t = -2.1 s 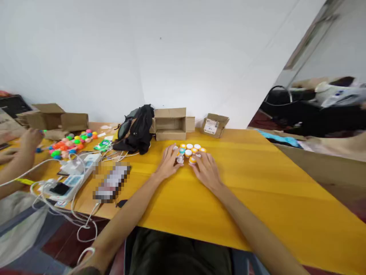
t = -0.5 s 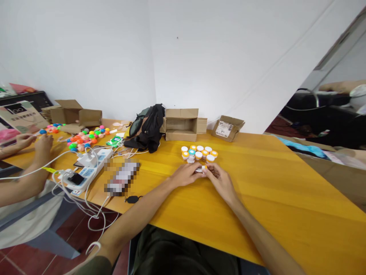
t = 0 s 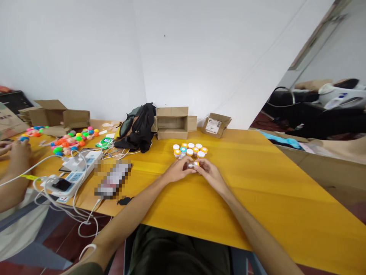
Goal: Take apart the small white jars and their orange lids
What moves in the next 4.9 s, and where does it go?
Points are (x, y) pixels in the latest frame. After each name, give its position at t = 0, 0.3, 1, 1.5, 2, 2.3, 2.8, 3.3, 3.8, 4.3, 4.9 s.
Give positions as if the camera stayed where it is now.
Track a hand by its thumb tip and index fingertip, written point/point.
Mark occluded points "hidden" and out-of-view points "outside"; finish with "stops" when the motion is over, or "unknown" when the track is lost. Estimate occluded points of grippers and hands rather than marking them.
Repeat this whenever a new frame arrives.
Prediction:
small white and orange jar: (194, 165) (195, 166) (194, 167) (192, 168) (192, 170) (192, 170) (192, 170) (192, 170) (192, 169) (192, 170) (191, 172)
clear plastic cap: hidden hidden hidden hidden hidden hidden hidden hidden hidden (193, 167) (201, 161)
left hand: (195, 171)/(193, 166) (194, 166)/(191, 167) (193, 170)/(191, 169) (191, 174)/(192, 169) (193, 175)/(190, 170) (193, 175)/(192, 167) (193, 176)/(194, 166) (192, 177)/(195, 164) stops
right hand: (193, 166)/(193, 165) (191, 169)/(196, 165) (188, 174)/(190, 168) (191, 174)/(192, 167) (192, 169)/(189, 169) (190, 169)/(186, 166) (191, 170)/(185, 165) (190, 171)/(186, 165) (189, 172)/(186, 164) (189, 172)/(185, 163) (199, 161)/(198, 156)

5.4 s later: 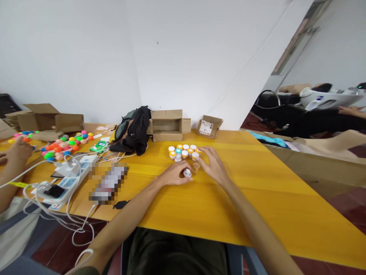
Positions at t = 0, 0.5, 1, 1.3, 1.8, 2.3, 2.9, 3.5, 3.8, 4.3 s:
bunch of small white and orange jars: (184, 152) (186, 150) (214, 152) (226, 158) stops
clear plastic cap: (196, 167) (196, 167) (196, 167) (196, 167) (195, 162) (169, 151) (174, 151) (188, 161) (187, 160) hidden
left hand: (191, 179)/(191, 173) (191, 181)/(192, 174) (191, 180)/(191, 174) (188, 177)/(188, 173) (187, 177)/(188, 176) (186, 178)/(188, 178) (186, 178)/(187, 178) (184, 176)/(185, 177) (185, 174)/(185, 176) (193, 170)/(190, 171)
right hand: (196, 157)/(194, 150) (166, 159)/(166, 156) (195, 154)/(195, 154) (202, 159)/(202, 158) (194, 164)/(194, 164) (167, 155)/(168, 155) (172, 155)/(172, 155) (189, 166)/(185, 164) (187, 166)/(184, 161) (186, 175)/(185, 169)

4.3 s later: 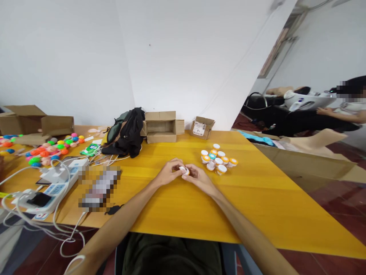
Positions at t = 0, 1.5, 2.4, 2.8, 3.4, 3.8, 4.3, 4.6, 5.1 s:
left hand: (187, 171)/(185, 172) (186, 170)/(186, 172) (184, 166)/(181, 166) (186, 168)/(183, 167) (186, 168)/(184, 167) (185, 168)/(183, 165) (188, 170)/(186, 167) (188, 173)/(188, 168) (189, 174)/(189, 170)
right hand: (181, 176)/(180, 170) (181, 173)/(181, 177) (188, 171)/(187, 167) (186, 170)/(185, 166) (186, 168)/(185, 169) (186, 168)/(185, 167) (187, 168)/(186, 172) (188, 166)/(188, 175) (189, 166)/(190, 178)

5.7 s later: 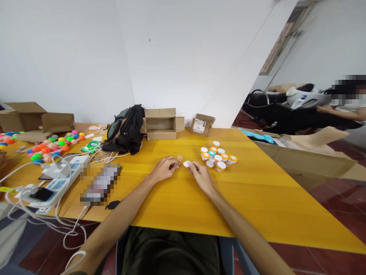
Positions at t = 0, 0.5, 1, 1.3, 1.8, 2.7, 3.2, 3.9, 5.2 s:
left hand: (175, 167)/(180, 168) (185, 171)/(188, 169) (186, 164)/(187, 168) (188, 168)/(190, 166) (188, 170)/(191, 168) (174, 166)/(178, 168) (173, 164)/(177, 165) (186, 172)/(186, 167) (186, 169)/(191, 161)
right hand: (188, 161)/(190, 172) (185, 163)/(189, 175) (185, 165)/(185, 170) (186, 164)/(185, 171) (187, 163)/(189, 174) (182, 173)/(182, 176) (189, 167)/(188, 162) (185, 172)/(183, 166) (184, 169)/(182, 165)

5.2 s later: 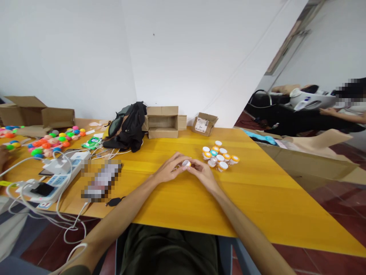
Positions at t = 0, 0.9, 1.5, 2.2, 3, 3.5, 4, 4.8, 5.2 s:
round white jar cover: (186, 163) (185, 164) (179, 161) (183, 172) stops
left hand: (187, 168)/(193, 160) (186, 169)/(190, 164) (181, 162)/(184, 159) (187, 180)/(183, 172) (186, 167)/(187, 166) (184, 167)/(184, 168) (184, 167)/(184, 168) (182, 171)/(183, 174) (181, 170)/(182, 175)
right hand: (185, 167)/(183, 164) (186, 167)/(183, 164) (189, 164)/(186, 161) (193, 161)/(190, 158) (190, 164)/(186, 160) (187, 167)/(184, 162) (188, 166)/(185, 162) (191, 163)/(189, 160) (191, 163)/(189, 160)

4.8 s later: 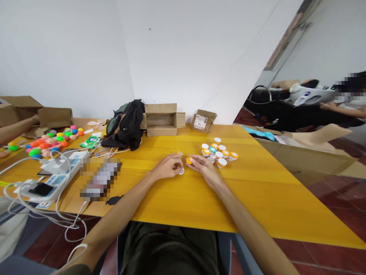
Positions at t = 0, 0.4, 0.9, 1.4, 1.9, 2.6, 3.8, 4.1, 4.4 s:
left hand: (181, 169)/(182, 171) (180, 167)/(181, 172) (186, 166)/(187, 170) (184, 162)/(187, 164) (185, 162)/(187, 165) (185, 162)/(187, 165) (185, 170)/(185, 172) (186, 172)/(183, 173) (186, 166)/(186, 162)

